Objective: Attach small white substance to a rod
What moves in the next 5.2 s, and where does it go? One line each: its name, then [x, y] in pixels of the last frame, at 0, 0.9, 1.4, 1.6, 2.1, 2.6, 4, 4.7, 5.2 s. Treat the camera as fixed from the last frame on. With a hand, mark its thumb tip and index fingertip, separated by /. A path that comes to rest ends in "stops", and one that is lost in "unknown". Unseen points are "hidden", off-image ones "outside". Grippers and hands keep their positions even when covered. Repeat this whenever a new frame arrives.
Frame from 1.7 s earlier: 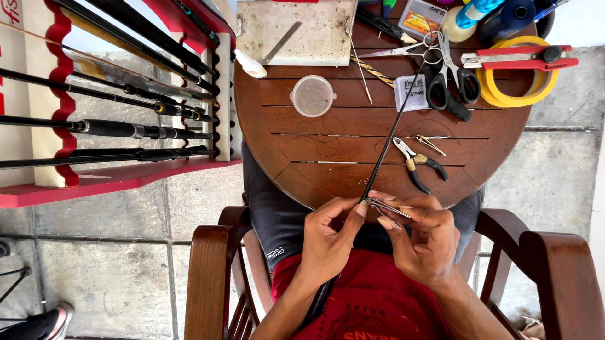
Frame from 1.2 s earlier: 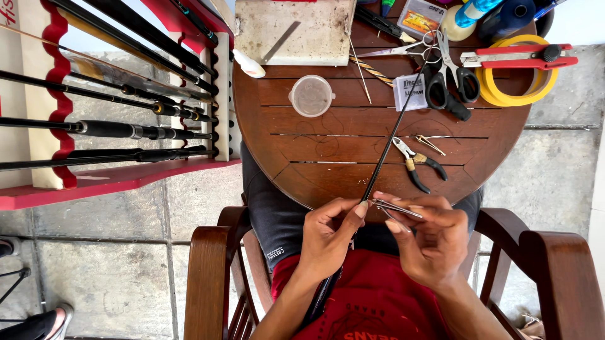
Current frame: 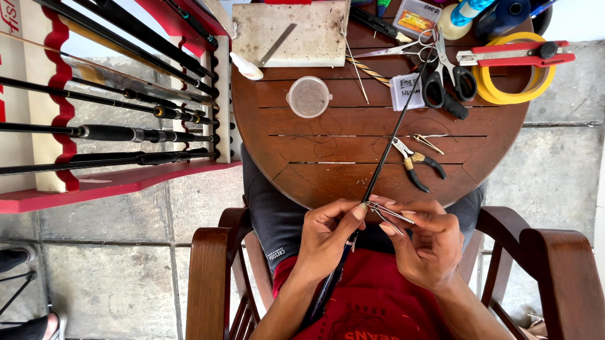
right hand: [387, 228]/[409, 217] [387, 228]/[409, 216] [386, 227]/[409, 215] [388, 228]/[408, 214] [385, 225]/[407, 215] [385, 223]/[407, 213] [394, 231]/[420, 216] [394, 230]/[423, 215] [390, 229]/[417, 216]

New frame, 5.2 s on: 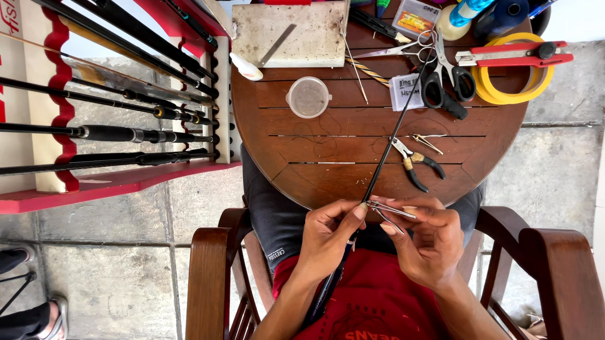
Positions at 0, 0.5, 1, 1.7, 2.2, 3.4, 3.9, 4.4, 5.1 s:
black fishing rod with blue handle: [368, 194] [368, 194] [368, 194] [368, 194] [367, 195] [356, 201] [356, 202] [358, 196] [359, 191]
left hand: [362, 208]/[370, 214] [362, 209]/[370, 211] [362, 209]/[371, 213] [362, 208]/[370, 214] [362, 211]/[370, 210] [332, 198]/[352, 187] [337, 222]/[346, 226] [340, 232]/[343, 242] [342, 237]/[354, 218]
right hand: [390, 229]/[416, 215] [390, 226]/[411, 215] [389, 228]/[413, 215] [392, 229]/[422, 215] [391, 231]/[421, 215] [344, 219]/[342, 223] [352, 203]/[358, 219] [366, 165]/[373, 182] [371, 154]/[374, 166]

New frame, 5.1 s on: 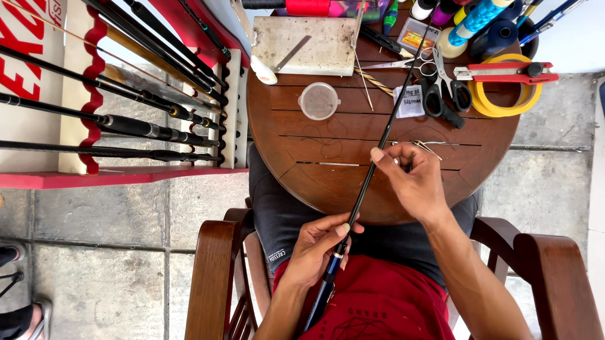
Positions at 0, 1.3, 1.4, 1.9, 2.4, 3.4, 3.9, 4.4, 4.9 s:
black fishing rod with blue handle: [364, 187] [367, 181] [366, 182] [349, 178] [338, 175] [332, 173] stops
silver nail clipper: hidden [399, 182] [397, 185] [404, 198] [358, 167] [348, 164] [348, 164] [347, 164] [377, 139]
left hand: [346, 230]/[358, 214] [356, 212]/[364, 205] [354, 210]/[364, 204] [340, 204]/[348, 196] [330, 201]/[338, 193] [325, 200]/[333, 193] stops
right hand: [376, 151]/[379, 164] [376, 173]/[365, 179] [374, 178]/[363, 182] [400, 184]/[396, 178] [361, 180]/[364, 159] [349, 175]/[353, 161] [347, 173]/[351, 162] [346, 171]/[350, 162] [379, 147]/[387, 134]

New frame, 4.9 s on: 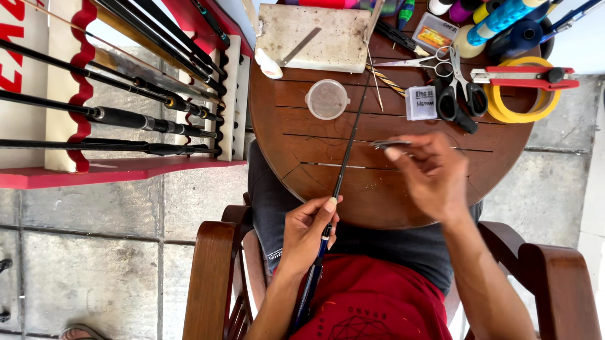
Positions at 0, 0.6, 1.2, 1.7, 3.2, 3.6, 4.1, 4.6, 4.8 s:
black fishing rod with blue handle: [340, 178] [363, 181] [363, 180] [363, 180] [373, 188] stops
silver nail clipper: [390, 144] [355, 106] [347, 103] [346, 103] [395, 207] stops
left hand: [332, 205]/[340, 196] [352, 208]/[359, 205] [352, 206]/[357, 205] [351, 206]/[358, 203] [365, 209]/[369, 206] stops
right hand: [391, 154]/[401, 140] [358, 116]/[363, 101] [348, 109]/[352, 96] [348, 109]/[352, 98] [397, 219]/[413, 208] [393, 221]/[407, 211] [392, 220]/[406, 209] stops

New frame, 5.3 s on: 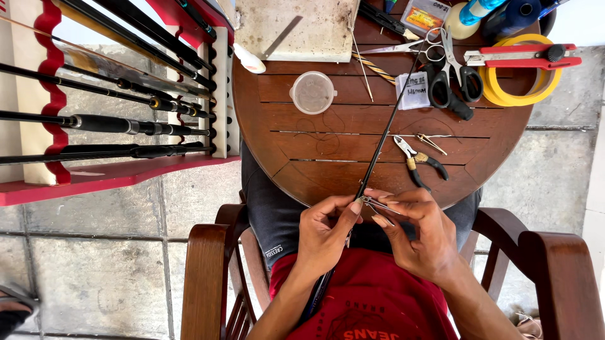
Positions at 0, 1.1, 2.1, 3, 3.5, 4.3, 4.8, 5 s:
silver nail clipper: [381, 205] [385, 209] [386, 210] [387, 210] [395, 210] [389, 213] stops
right hand: [379, 217]/[393, 207] [387, 221]/[403, 209] [387, 222]/[403, 210] [389, 222]/[406, 210] [397, 226]/[416, 208] [386, 229]/[405, 217] stops

